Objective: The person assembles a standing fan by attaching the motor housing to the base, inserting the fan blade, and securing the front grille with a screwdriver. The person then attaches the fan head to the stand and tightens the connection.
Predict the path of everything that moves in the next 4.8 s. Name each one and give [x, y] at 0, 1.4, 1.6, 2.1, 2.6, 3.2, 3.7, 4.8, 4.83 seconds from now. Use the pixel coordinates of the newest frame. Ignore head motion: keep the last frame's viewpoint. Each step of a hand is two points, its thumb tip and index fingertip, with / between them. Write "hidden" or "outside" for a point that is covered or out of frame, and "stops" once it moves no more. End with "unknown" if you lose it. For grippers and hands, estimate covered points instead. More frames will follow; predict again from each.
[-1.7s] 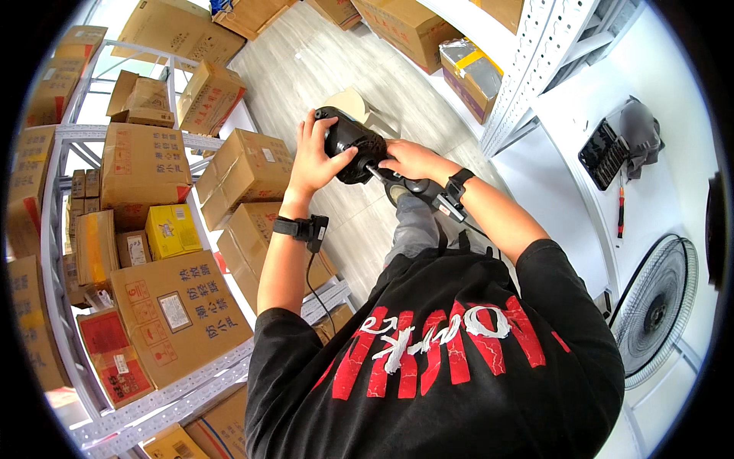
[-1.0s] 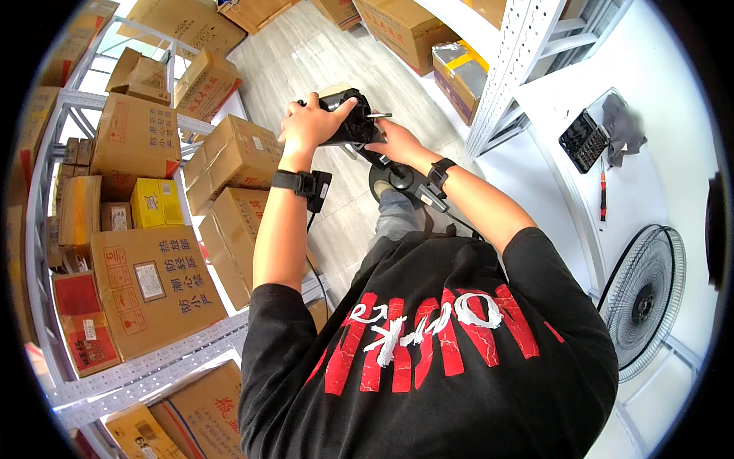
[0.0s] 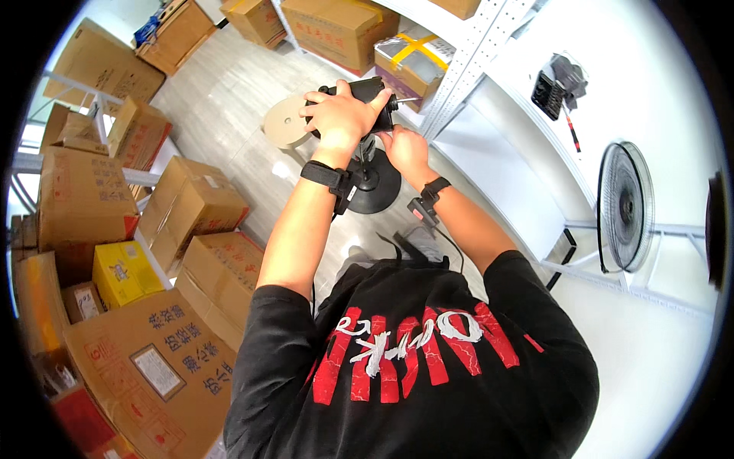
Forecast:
black standing fan with bare motor head: [367, 101] [359, 100] [357, 102] [357, 107] [353, 107] [357, 101] [340, 112] stops
left hand: [387, 95]/[336, 86] [369, 105]/[334, 75] [368, 106]/[334, 78] [360, 108]/[338, 76] [358, 111]/[334, 79] [361, 106]/[340, 66] [360, 130]/[329, 107] [371, 144]/[346, 132] [370, 144]/[346, 131]
right hand: [377, 136]/[394, 138] [377, 131]/[368, 135] [375, 130]/[360, 140] [377, 125]/[375, 125] [376, 118]/[371, 114] [382, 121]/[378, 117] [372, 129]/[366, 122] [379, 131]/[373, 116] [379, 130]/[374, 116]

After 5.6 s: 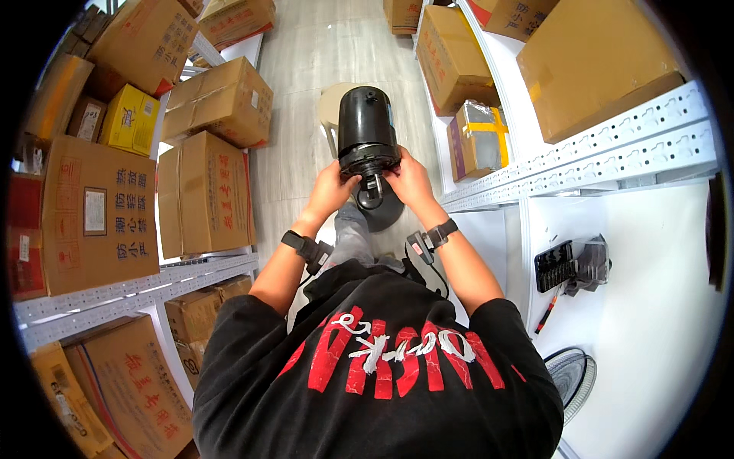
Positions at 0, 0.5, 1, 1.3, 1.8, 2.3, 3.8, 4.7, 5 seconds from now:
left hand: [359, 178]/[353, 164] [358, 178]/[350, 166] [356, 175]/[347, 160] [353, 172]/[348, 157] [349, 168]/[347, 136] [347, 166]/[354, 130] [345, 168]/[374, 130] [367, 150]/[383, 129] [377, 157]/[384, 131]
right hand: [384, 173]/[392, 148] [386, 171]/[390, 149] [389, 168]/[399, 137] [387, 167]/[393, 149] [387, 168]/[399, 155] [390, 169]/[399, 157] [372, 170]/[378, 163] stops

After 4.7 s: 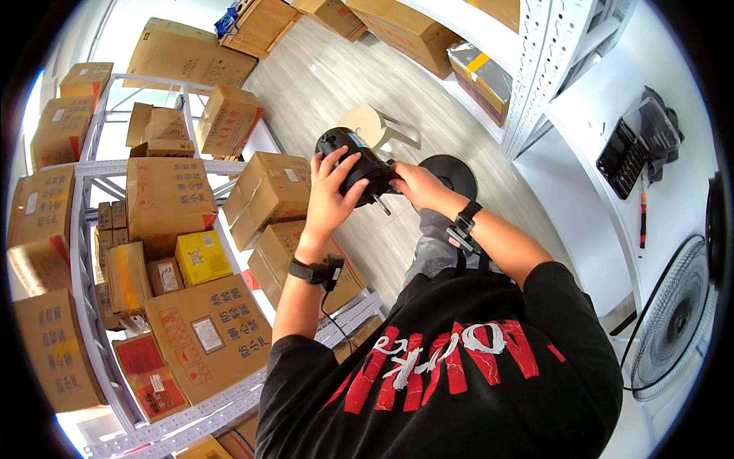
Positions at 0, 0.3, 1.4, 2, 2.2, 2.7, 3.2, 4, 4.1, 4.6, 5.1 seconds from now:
black standing fan with bare motor head: [360, 168] [365, 164] [361, 161] [357, 160] [360, 165] [365, 177] [368, 173] [366, 161] [368, 159] [381, 147] [378, 153]
left hand: [361, 182]/[359, 157] [374, 181]/[363, 157] [371, 179]/[358, 166] [368, 170]/[363, 156] [368, 173]/[362, 156] [375, 165]/[370, 152] [376, 165]/[370, 151] [387, 194]/[354, 183] [389, 192]/[360, 184] [374, 188]/[414, 172] [363, 171]/[398, 152]
right hand: [390, 184]/[392, 175] [393, 189]/[392, 174] [398, 186]/[402, 176] [390, 188]/[394, 179] [392, 186]/[394, 178] [389, 182]/[383, 174] [391, 180]/[385, 170] [338, 166]/[372, 125] [342, 168]/[366, 112] [355, 163]/[381, 113] [353, 170]/[378, 114]

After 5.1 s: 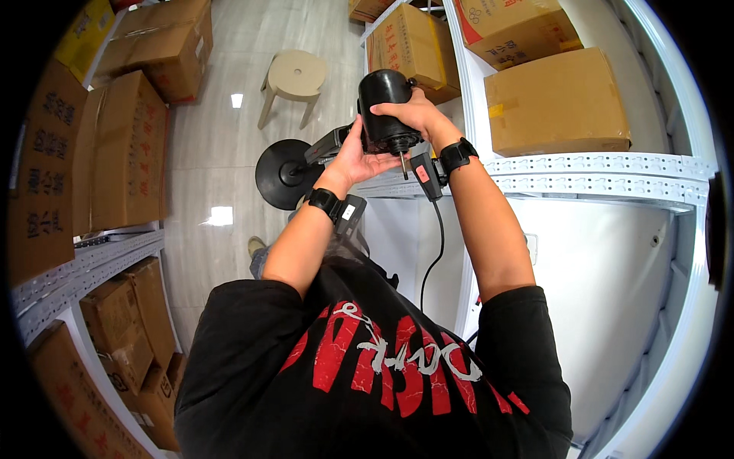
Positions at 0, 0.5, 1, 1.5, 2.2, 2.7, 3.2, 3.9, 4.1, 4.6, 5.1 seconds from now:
left hand: [359, 114]/[393, 130] [360, 114]/[386, 122] [355, 114]/[377, 145] [392, 139]/[411, 104] [385, 135]/[402, 107] [383, 129]/[397, 102] [398, 136]/[394, 79] [382, 126]/[394, 85] [392, 140]/[390, 79] [384, 129]/[380, 82] [362, 159]/[339, 102]
right hand: [375, 109]/[412, 98] [380, 112]/[414, 97] [388, 103]/[410, 94] [390, 148]/[399, 117] [373, 148]/[392, 116] [373, 141]/[392, 113] [373, 155]/[370, 143] [373, 144]/[367, 134] [374, 148]/[367, 139] [377, 145]/[371, 144] [405, 127]/[399, 105]

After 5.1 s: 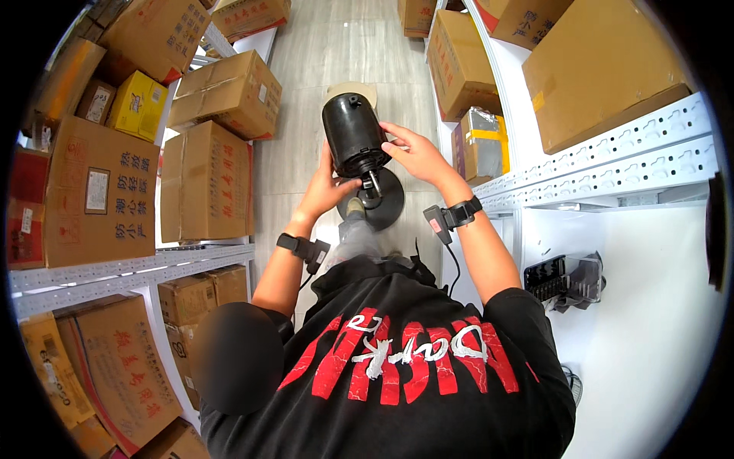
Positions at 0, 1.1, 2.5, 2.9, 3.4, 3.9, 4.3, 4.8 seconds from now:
left hand: [359, 183]/[328, 134] [351, 172]/[331, 100] [317, 186]/[314, 191] [372, 201]/[367, 207] [437, 254]/[434, 254] [431, 265]/[428, 264] [423, 261]/[420, 260] [407, 253]/[403, 251]
right hand: [386, 145]/[382, 123] [386, 149]/[384, 118] [489, 323]/[488, 314] [503, 383]/[517, 372] [518, 428]/[520, 428] [516, 417]/[518, 417] [519, 416]/[518, 418] [541, 412]/[543, 409]

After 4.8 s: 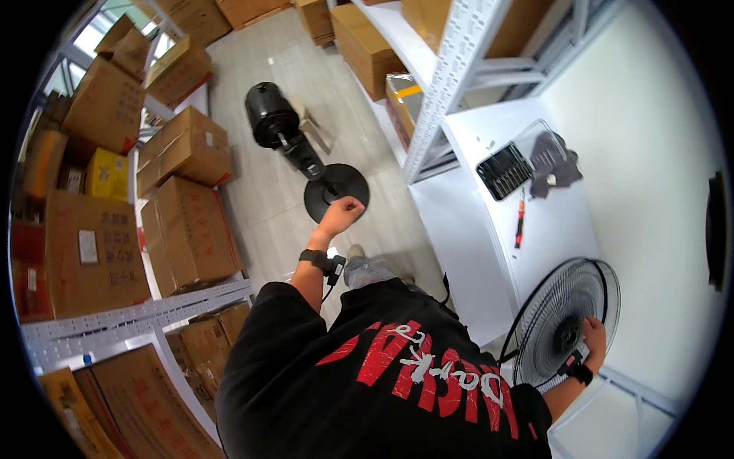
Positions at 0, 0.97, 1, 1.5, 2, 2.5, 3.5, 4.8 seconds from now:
black standing fan with bare motor head: [273, 117] [273, 117] [273, 117] [275, 120] [273, 120] [282, 120] [278, 143] [328, 156]
left hand: [362, 208]/[359, 209] [263, 144]/[245, 122] [263, 138]/[244, 115] [270, 122]/[259, 93] [270, 121]/[257, 96] [249, 140]/[243, 130] [292, 170]/[294, 162] [315, 177]/[319, 166]
right hand: [585, 317]/[586, 314] [528, 227]/[540, 222] [528, 227]/[540, 222] [520, 230]/[532, 226] [516, 223]/[526, 222] [508, 202]/[513, 194] [305, 159]/[292, 136] [325, 187]/[333, 169]

